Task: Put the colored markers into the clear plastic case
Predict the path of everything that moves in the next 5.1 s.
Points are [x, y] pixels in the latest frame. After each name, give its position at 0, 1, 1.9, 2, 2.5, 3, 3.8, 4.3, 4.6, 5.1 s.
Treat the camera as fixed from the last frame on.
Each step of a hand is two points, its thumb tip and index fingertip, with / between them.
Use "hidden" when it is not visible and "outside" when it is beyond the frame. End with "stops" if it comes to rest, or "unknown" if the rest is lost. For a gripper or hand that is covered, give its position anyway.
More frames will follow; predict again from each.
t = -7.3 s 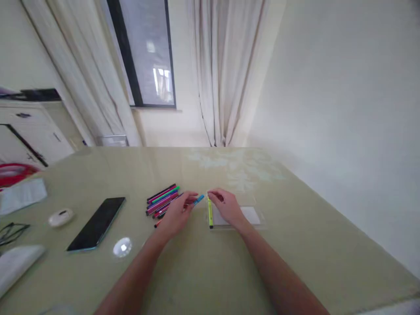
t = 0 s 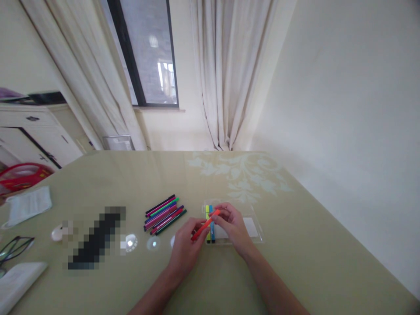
orange marker: [206, 225] [218, 221] [216, 222] stops
dark green marker: [171, 221] [171, 221] [171, 221] [171, 221] [182, 215] [184, 222] [200, 228] [209, 219] [227, 213] [220, 222]
left hand: [208, 226]/[208, 224] [214, 244]/[218, 225] [214, 245]/[220, 231] [214, 243]/[219, 229] [182, 219]/[182, 216] [185, 221]/[185, 222] [205, 228]/[203, 226] [206, 229]/[205, 226] [214, 248]/[218, 230] [211, 246]/[224, 236]
right hand: [213, 215]/[216, 210] [218, 213]/[218, 202] [216, 218]/[214, 222] [216, 217]/[214, 220] [221, 209]/[218, 212] [220, 211]/[216, 214] [212, 216]/[211, 219] [219, 209]/[216, 209] [229, 202]/[226, 202] [220, 215]/[218, 216]

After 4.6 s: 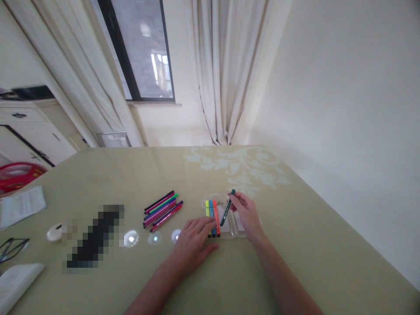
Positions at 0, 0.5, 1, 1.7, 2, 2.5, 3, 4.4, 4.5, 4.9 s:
dark green marker: [228, 208] [221, 217] [222, 218] stops
red marker: [167, 218] [167, 218] [167, 218] [204, 220] [226, 210] [222, 218] [223, 219] [224, 223] stops
purple marker: [166, 214] [166, 214] [166, 214] [166, 214] [166, 214] [166, 214] [166, 214] [210, 219] [212, 217] [232, 216]
left hand: [215, 242]/[218, 224] [211, 240]/[225, 230] [203, 227]/[207, 219] [203, 222]/[203, 221] [214, 236]/[219, 221] [211, 238]/[225, 230] [214, 236]/[221, 228] [206, 224]/[208, 219] [207, 226]/[209, 219] [219, 244]/[224, 231]
right hand: [229, 196]/[226, 197] [220, 209]/[218, 210] [222, 207]/[220, 210] [209, 211]/[210, 220] [229, 195]/[225, 203] [221, 209]/[219, 205] [223, 210]/[222, 214] [215, 206]/[213, 201] [218, 204]/[215, 199] [228, 198]/[224, 198]

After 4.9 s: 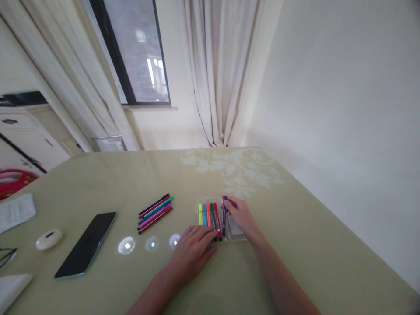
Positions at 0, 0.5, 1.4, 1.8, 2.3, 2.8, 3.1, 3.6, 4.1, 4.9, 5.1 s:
clear plastic marker case: [225, 221] [221, 225] [222, 225] [217, 229] [207, 232] stops
purple marker: [224, 216] [219, 221] [216, 225] [198, 235] stops
brown marker: [156, 220] [156, 220] [156, 220] [156, 220] [164, 211] [176, 209] [201, 223] [211, 234] [207, 234] stops
pink marker: [155, 217] [155, 217] [155, 217] [155, 217] [155, 217] [155, 217] [155, 217] [155, 217] [155, 217] [165, 211] [183, 217]
left hand: [214, 246]/[219, 233] [212, 248]/[220, 233] [211, 247]/[221, 236] [208, 245]/[212, 240] [164, 216]/[164, 217] [176, 210]/[179, 213] [198, 222]/[205, 220] [209, 246]/[212, 230] [213, 262]/[213, 238] [166, 212]/[165, 214] [187, 216]/[186, 216]
right hand: [224, 200]/[220, 199] [219, 206]/[216, 201] [224, 213]/[214, 214] [229, 205]/[224, 201] [224, 207]/[216, 205] [214, 208]/[211, 206] [207, 211]/[205, 212] [213, 213]/[210, 208] [209, 221]/[207, 223] [209, 216]/[208, 221] [205, 217]/[204, 218]

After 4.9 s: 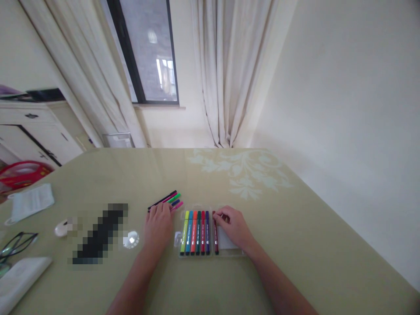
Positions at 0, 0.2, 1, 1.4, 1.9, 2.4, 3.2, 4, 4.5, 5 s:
pink marker: [175, 207] [195, 213] [217, 215] [225, 224] [222, 230] stops
dark blue marker: [174, 204] [174, 204] [174, 204] [174, 204] [174, 204] [174, 204] [174, 204] [212, 222] [224, 220] [226, 228]
left hand: [174, 208]/[173, 211] [195, 214]/[194, 214] [210, 228]/[215, 220] [214, 236]/[216, 228] [218, 260]/[223, 244] [223, 262]/[224, 245] [172, 208]/[172, 207] [207, 225]/[210, 223] [219, 243]/[220, 226] [217, 254]/[221, 227]
right hand: [216, 215]/[214, 220] [212, 216]/[211, 217] [217, 210]/[217, 211] [219, 209]/[219, 212] [217, 218]/[216, 213] [221, 219]/[221, 224] [221, 212]/[220, 216] [218, 209]/[215, 208] [227, 200]/[225, 199] [222, 205]/[218, 205]

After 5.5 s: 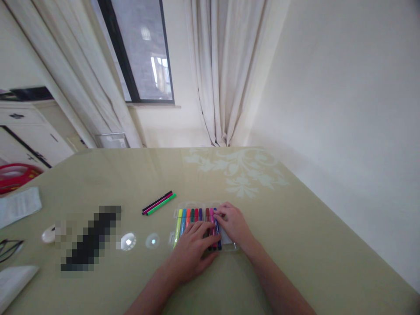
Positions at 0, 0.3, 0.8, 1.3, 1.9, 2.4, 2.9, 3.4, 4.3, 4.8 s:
bright green marker: [161, 206] [161, 206] [167, 207] [209, 217] [220, 224] stops
left hand: [214, 252]/[222, 239] [208, 238]/[211, 226] [163, 210]/[162, 209] [208, 227]/[209, 225] [216, 248]/[218, 225] [215, 246]/[220, 226] [214, 247]/[220, 228] [213, 247]/[220, 228] [213, 247]/[220, 229] [212, 239]/[216, 224]
right hand: [216, 214]/[213, 217] [215, 212]/[213, 214] [215, 211]/[213, 214] [213, 209]/[212, 212] [219, 210]/[218, 202] [217, 209]/[216, 203] [218, 211]/[215, 210] [218, 212]/[215, 212] stops

